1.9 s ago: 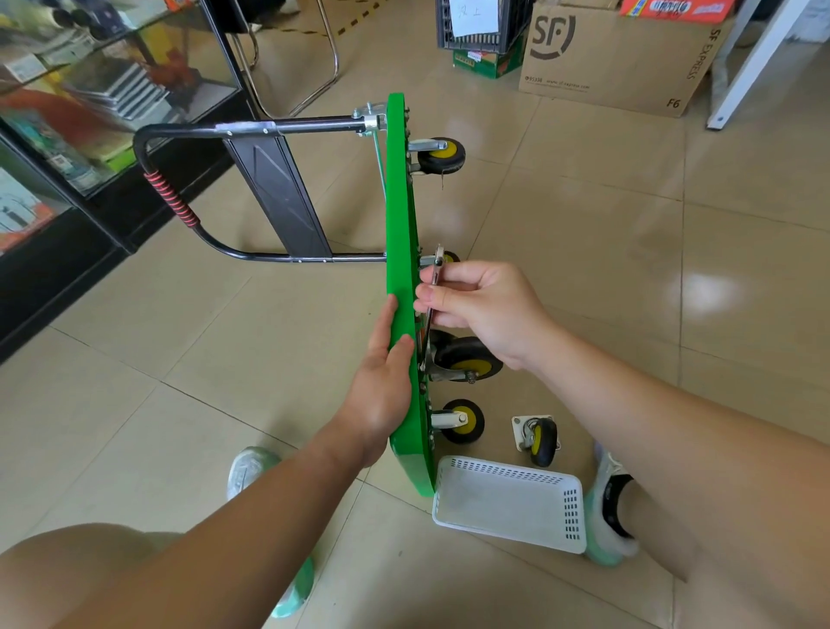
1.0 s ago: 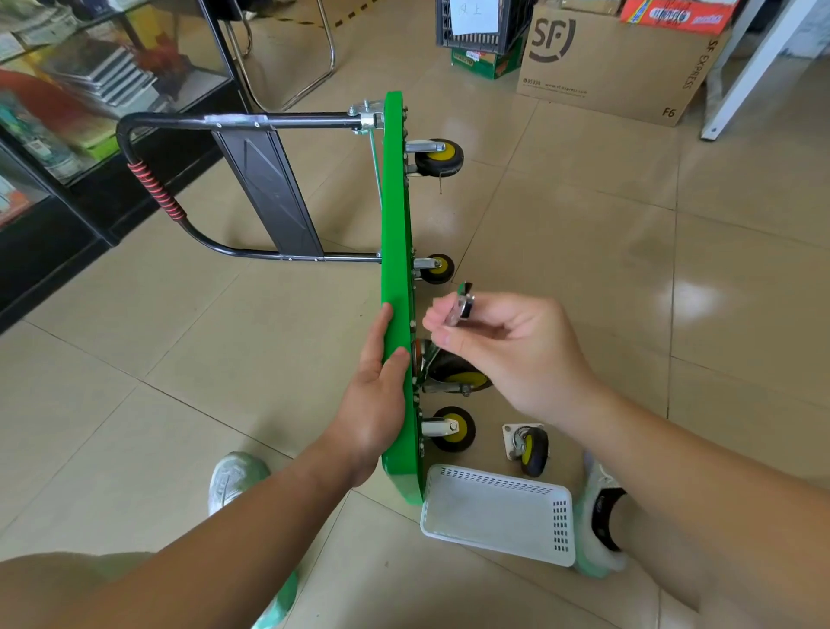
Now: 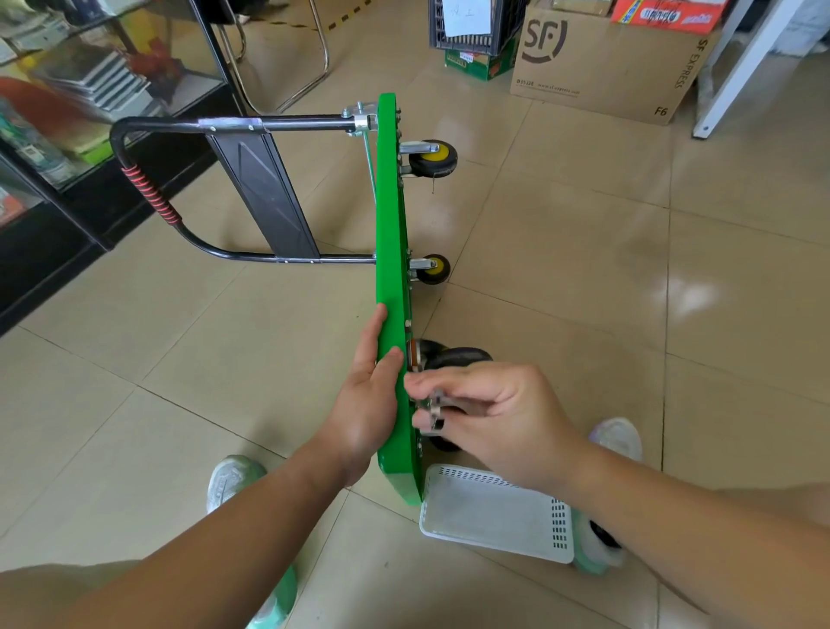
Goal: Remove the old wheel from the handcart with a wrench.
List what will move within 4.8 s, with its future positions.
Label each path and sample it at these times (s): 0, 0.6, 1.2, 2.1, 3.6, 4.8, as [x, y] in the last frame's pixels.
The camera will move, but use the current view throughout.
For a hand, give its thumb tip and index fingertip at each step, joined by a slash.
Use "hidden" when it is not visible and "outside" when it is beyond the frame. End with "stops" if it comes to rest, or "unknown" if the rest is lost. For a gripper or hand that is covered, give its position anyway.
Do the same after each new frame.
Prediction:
silver combination wrench: [432, 407] [422, 307] [414, 401] [411, 310] stops
right hand: [422, 413]/[410, 385] [414, 294]/[410, 277] [408, 413]/[393, 385] [401, 308]/[395, 290] [407, 323]/[399, 301] [403, 307]/[396, 289]

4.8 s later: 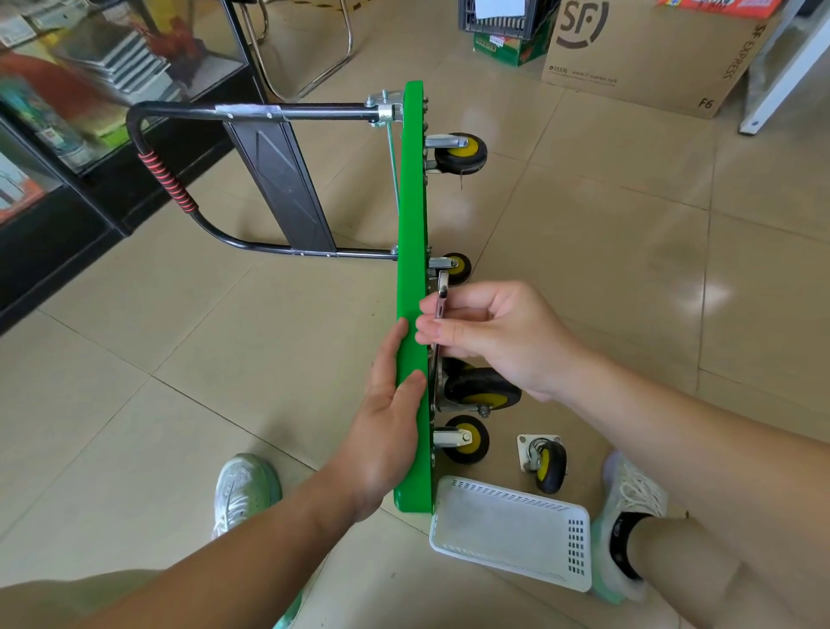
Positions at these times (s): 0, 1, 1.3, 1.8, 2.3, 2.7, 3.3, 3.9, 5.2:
silver combination wrench: [438, 335] [454, 334] [440, 340] [454, 460] [460, 333] [441, 334] [472, 408] [443, 333] [450, 333]
right hand: [428, 330]/[420, 309] [449, 321]/[445, 295] [430, 334]/[425, 309] [442, 470]/[436, 446] [455, 331]/[452, 296] [429, 336]/[424, 312] [466, 427]/[461, 393] [431, 333]/[429, 309] [441, 329]/[439, 300]

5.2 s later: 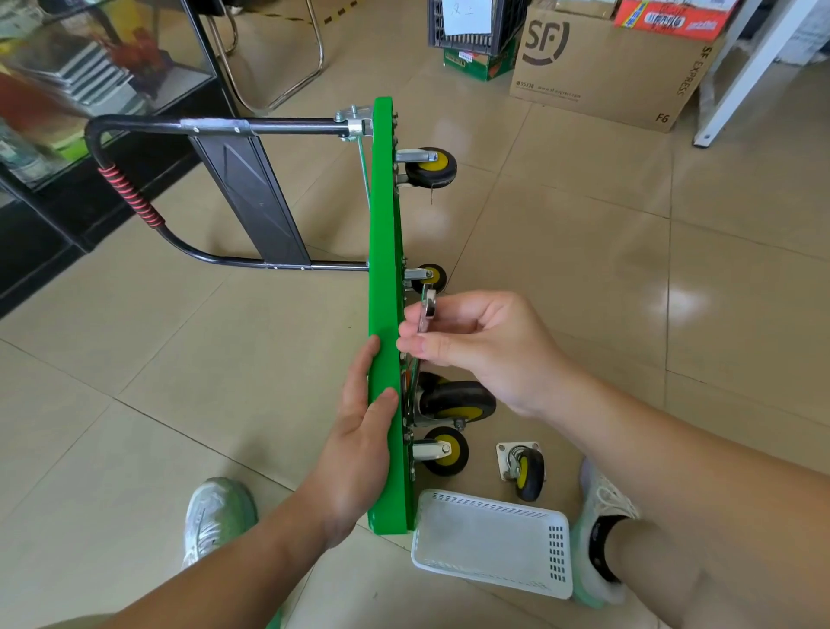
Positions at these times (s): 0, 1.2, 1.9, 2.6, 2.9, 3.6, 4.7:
silver combination wrench: [419, 351] [464, 392] [462, 443] [478, 371] [502, 404] [476, 379] [455, 403]
right hand: [410, 348]/[407, 319] [459, 386]/[459, 357] [453, 449]/[449, 431] [480, 368]/[484, 357] [500, 413]/[505, 404] [492, 376]/[506, 379] [482, 420]/[468, 442]

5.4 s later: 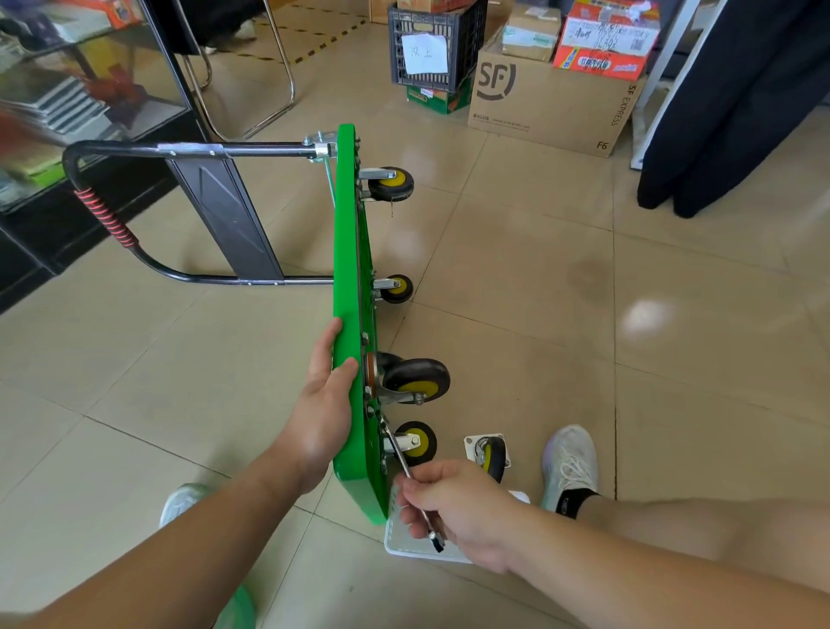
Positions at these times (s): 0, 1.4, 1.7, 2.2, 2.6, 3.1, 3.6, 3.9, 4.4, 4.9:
silver combination wrench: [410, 480] [378, 483] [379, 464] [380, 464] [382, 470] [382, 469] [384, 468] [391, 466] [389, 466] [380, 455]
right hand: [401, 488]/[395, 493] [373, 482]/[358, 494] [375, 470]/[351, 469] [377, 473]/[363, 469] [376, 486]/[373, 460] [379, 487]/[371, 460] [380, 482]/[378, 453] [385, 484]/[379, 458] [386, 472]/[379, 463] [375, 465]/[369, 453]

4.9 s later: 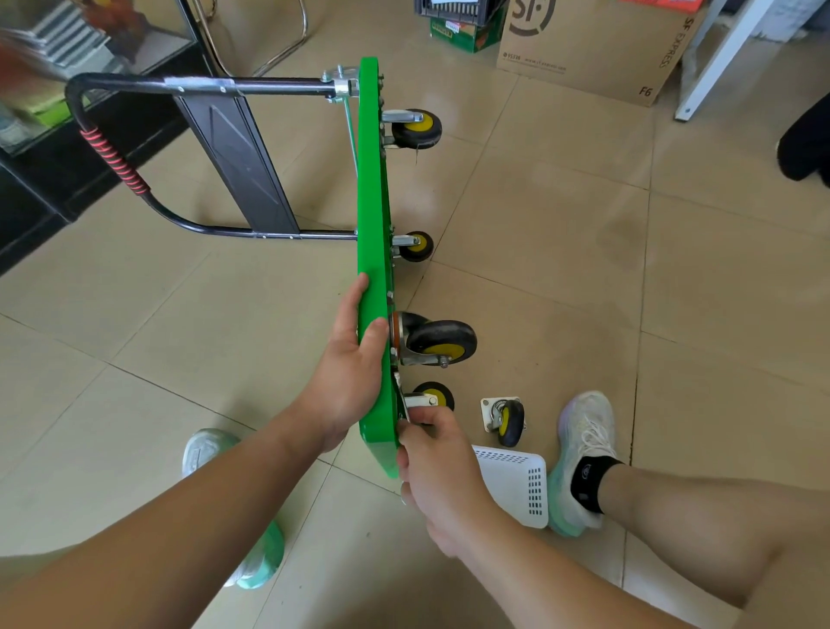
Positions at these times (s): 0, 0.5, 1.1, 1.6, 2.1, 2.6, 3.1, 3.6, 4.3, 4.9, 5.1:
silver combination wrench: [406, 416] [413, 428] [422, 437] [407, 418] [409, 426] [420, 437] [407, 420] [406, 410] [418, 444] [407, 408] [407, 408]
right hand: [401, 426]/[394, 414] [405, 436]/[400, 420] [418, 451]/[412, 435] [404, 433]/[397, 423] [407, 432]/[401, 428] [418, 450]/[411, 439] [406, 433]/[399, 424] [408, 422]/[400, 416] [417, 453]/[410, 443] [406, 413]/[402, 407] [407, 414]/[401, 408]

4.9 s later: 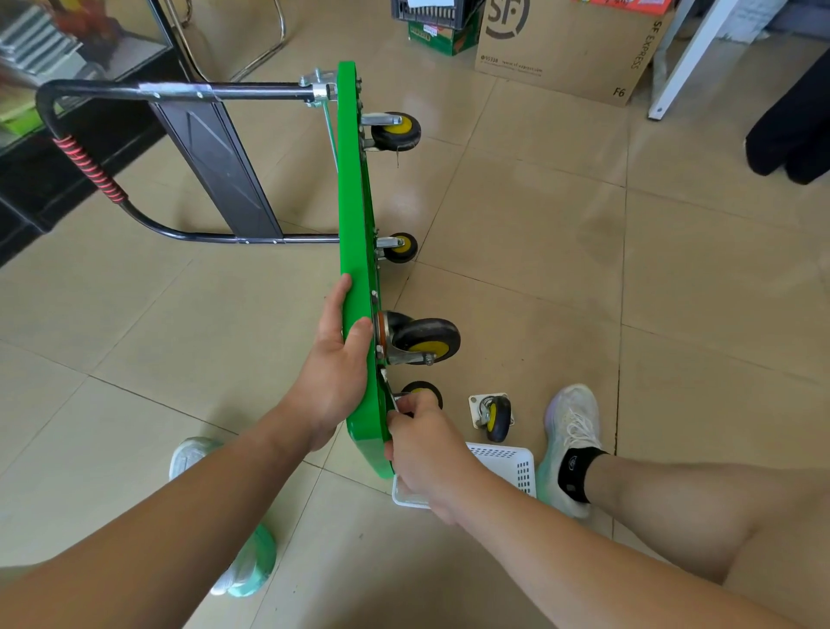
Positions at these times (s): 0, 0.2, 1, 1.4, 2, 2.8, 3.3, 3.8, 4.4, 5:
silver combination wrench: [393, 406] [394, 406] [410, 439] [404, 422] [394, 417] [407, 439] [420, 447] [403, 433] [405, 406] [400, 440]
right hand: [393, 412]/[388, 405] [394, 412]/[388, 407] [409, 450]/[394, 439] [412, 427]/[390, 430] [400, 433]/[366, 417] [409, 454]/[389, 436] [417, 464]/[403, 460] [393, 433]/[382, 446] [385, 391]/[380, 408] [394, 456]/[380, 436]

